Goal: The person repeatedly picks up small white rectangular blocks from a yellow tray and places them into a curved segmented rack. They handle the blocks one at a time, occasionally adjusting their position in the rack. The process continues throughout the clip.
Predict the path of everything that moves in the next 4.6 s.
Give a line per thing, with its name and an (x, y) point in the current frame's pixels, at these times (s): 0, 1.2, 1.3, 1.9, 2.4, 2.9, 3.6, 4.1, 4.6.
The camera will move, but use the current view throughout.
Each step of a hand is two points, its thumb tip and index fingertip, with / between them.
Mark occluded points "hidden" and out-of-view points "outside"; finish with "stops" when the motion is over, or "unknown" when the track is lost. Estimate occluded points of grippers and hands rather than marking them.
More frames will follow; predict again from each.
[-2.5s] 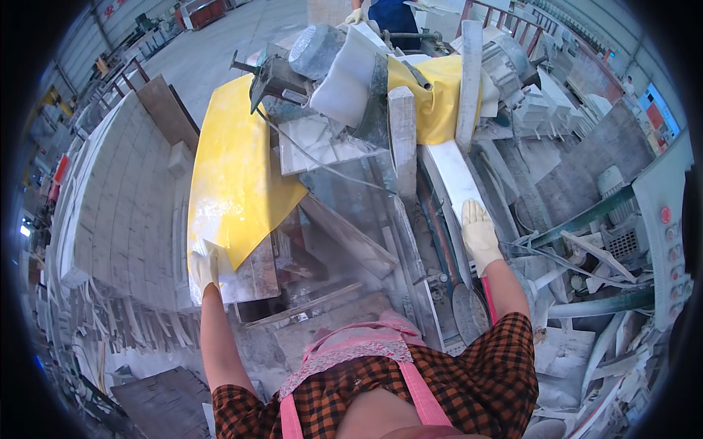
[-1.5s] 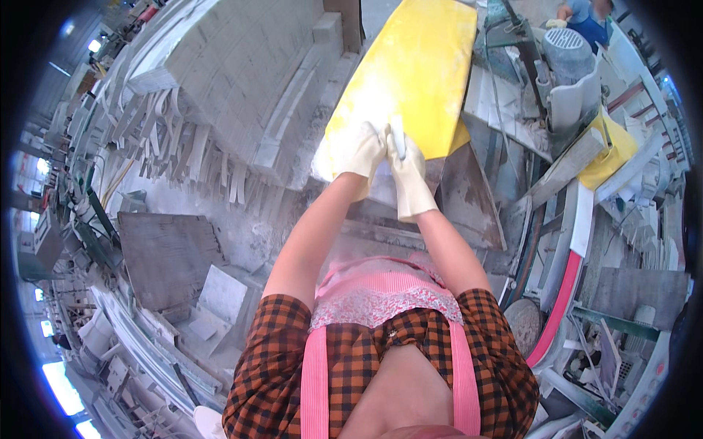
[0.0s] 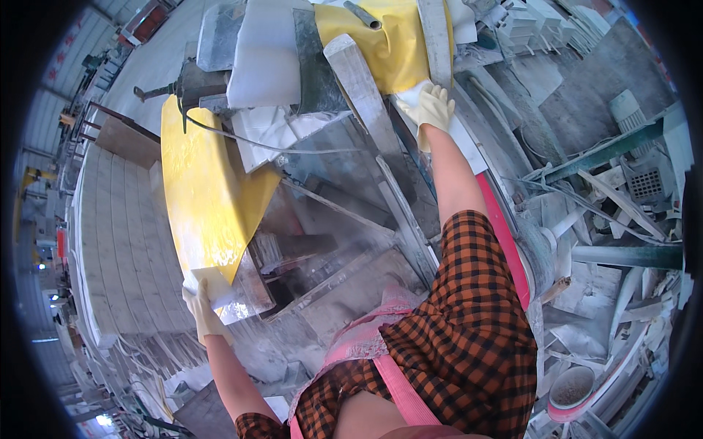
white marble tile: (448, 130) (455, 136) (455, 136) (468, 181) (483, 200) (484, 204) (487, 199) (279, 232) (212, 276)
white marble tile: (417, 101) (419, 101) (419, 101) (452, 149) (465, 175) stops
right hand: (401, 104)/(428, 90) (405, 107)/(429, 92) (406, 109)/(431, 96) (441, 158)/(463, 145) (491, 267)/(494, 226) (488, 231)/(490, 201) (483, 217)/(488, 186) (283, 241)/(283, 222) (208, 290)/(209, 260)

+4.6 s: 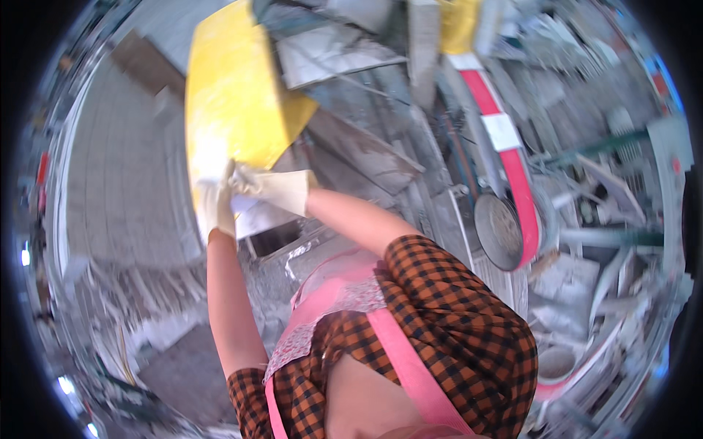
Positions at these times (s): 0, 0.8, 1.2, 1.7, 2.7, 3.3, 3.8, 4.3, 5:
stack of white marble tiles: (218, 182) (232, 185) (231, 173) (237, 173) (231, 181) (232, 180) (214, 209) (168, 291) (193, 310)
white marble tile: (502, 132) (504, 131) (319, 133) (251, 172) hidden hidden hidden hidden hidden
left hand: (233, 184)/(221, 164) (243, 184)/(214, 172) (247, 161)/(208, 175) (256, 163)/(207, 174) (250, 172)/(215, 177) (243, 172)/(214, 192) (202, 212)/(210, 196) (167, 292)/(164, 288) (200, 309)/(184, 307)
right hand: (234, 188)/(234, 163) (499, 138)/(501, 125) (339, 123)/(333, 123) (264, 199)/(259, 157) (267, 192)/(247, 154) (268, 194)/(257, 169) (268, 172)/(266, 148) (275, 172)/(270, 150) (289, 162)/(289, 145)

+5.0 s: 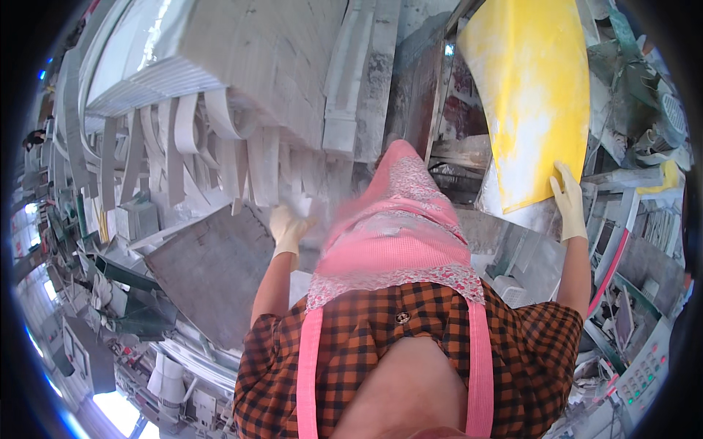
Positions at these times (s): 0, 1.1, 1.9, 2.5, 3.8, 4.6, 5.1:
stack of white marble tiles: (301, 214) outside outside stops
left hand: (317, 219)/(283, 202) outside outside (355, 3)/(355, 15) (352, 12)/(355, 14) (346, 88)/(340, 87) (359, 103)/(358, 95)
right hand: (555, 178)/(559, 163) (412, 32)/(409, 36) (397, 29)/(395, 34) outside outside (396, 40)/(396, 38) (509, 139)/(527, 128)

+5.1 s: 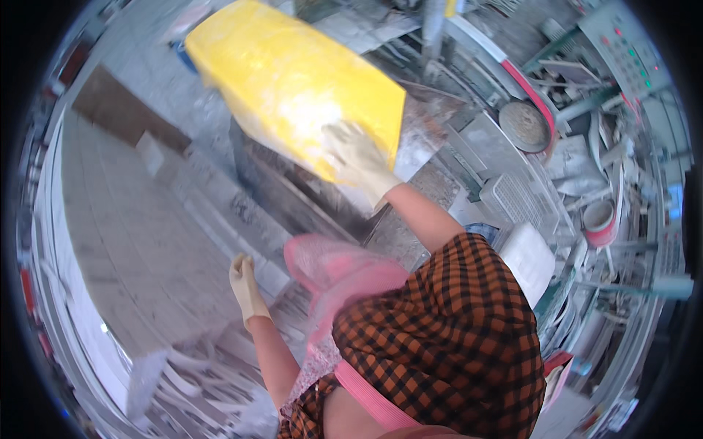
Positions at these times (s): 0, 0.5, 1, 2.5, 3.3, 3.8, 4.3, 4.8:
white marble tile: hidden hidden hidden hidden (502, 65) (498, 63) (481, 60) (481, 46)
left hand: (247, 256)/(244, 251) (301, 293)/(299, 291) (397, 315)/(395, 321) (383, 279)/(381, 274) (445, 90)/(437, 94) (439, 103)/(431, 108) (452, 95)/(444, 101) (455, 101)/(446, 106)
right hand: (328, 153)/(327, 130) (337, 159)/(335, 135) (341, 130)/(322, 115) (341, 142)/(320, 132) (514, 88)/(512, 68) (495, 69)/(493, 55) (476, 61)/(472, 48) (479, 47)/(475, 46)

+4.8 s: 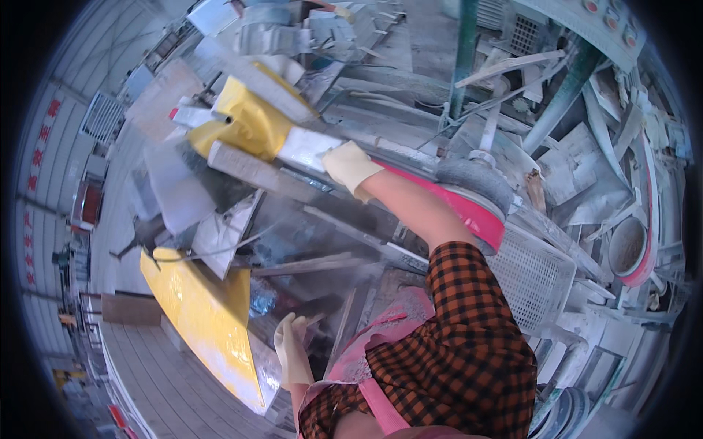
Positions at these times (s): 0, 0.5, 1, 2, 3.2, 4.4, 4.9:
white marble tile: (336, 159) (236, 340) (234, 370) (241, 372) stops
white marble tile: hidden hidden hidden (334, 154) hidden (375, 173) (365, 171)
white marble tile: hidden hidden hidden (291, 147) (295, 146) (320, 157) (320, 157)
left hand: (290, 318)/(293, 315) (231, 361)/(237, 354) (232, 360)/(233, 362) stops
right hand: (330, 168)/(330, 163) (231, 347)/(235, 342) (243, 374)/(240, 370) (293, 159)/(304, 129) (304, 162)/(315, 136) (409, 198)/(382, 171) (374, 178)/(356, 163)

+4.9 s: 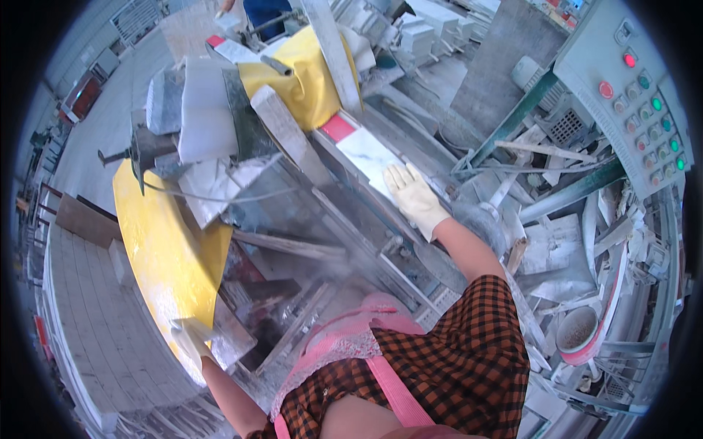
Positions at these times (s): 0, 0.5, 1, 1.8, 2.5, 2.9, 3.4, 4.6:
white marble tile: (192, 330) (195, 337) (197, 319) (198, 321) (196, 328) (197, 324) (187, 317) (190, 313)
white marble tile: (393, 181) (387, 167) (225, 272) (210, 320) hidden hidden hidden hidden
white marble tile: (360, 148) (360, 148) (360, 148) (360, 148) (366, 145) (218, 271) (201, 314) (192, 305)
left hand: (180, 319)/(182, 319) (197, 321)/(191, 323) (192, 315)/(191, 312) (191, 315)/(184, 319) (192, 322)/(184, 325) (188, 317)/(183, 325) (196, 314)/(181, 321) (198, 304)/(187, 316)
right hand: (398, 191)/(388, 171) (390, 175)/(384, 165) (224, 271)/(225, 262) (258, 241)/(255, 233) (373, 157)/(380, 152) (221, 270)/(220, 273) (219, 334)/(210, 305) (234, 324)/(194, 292)

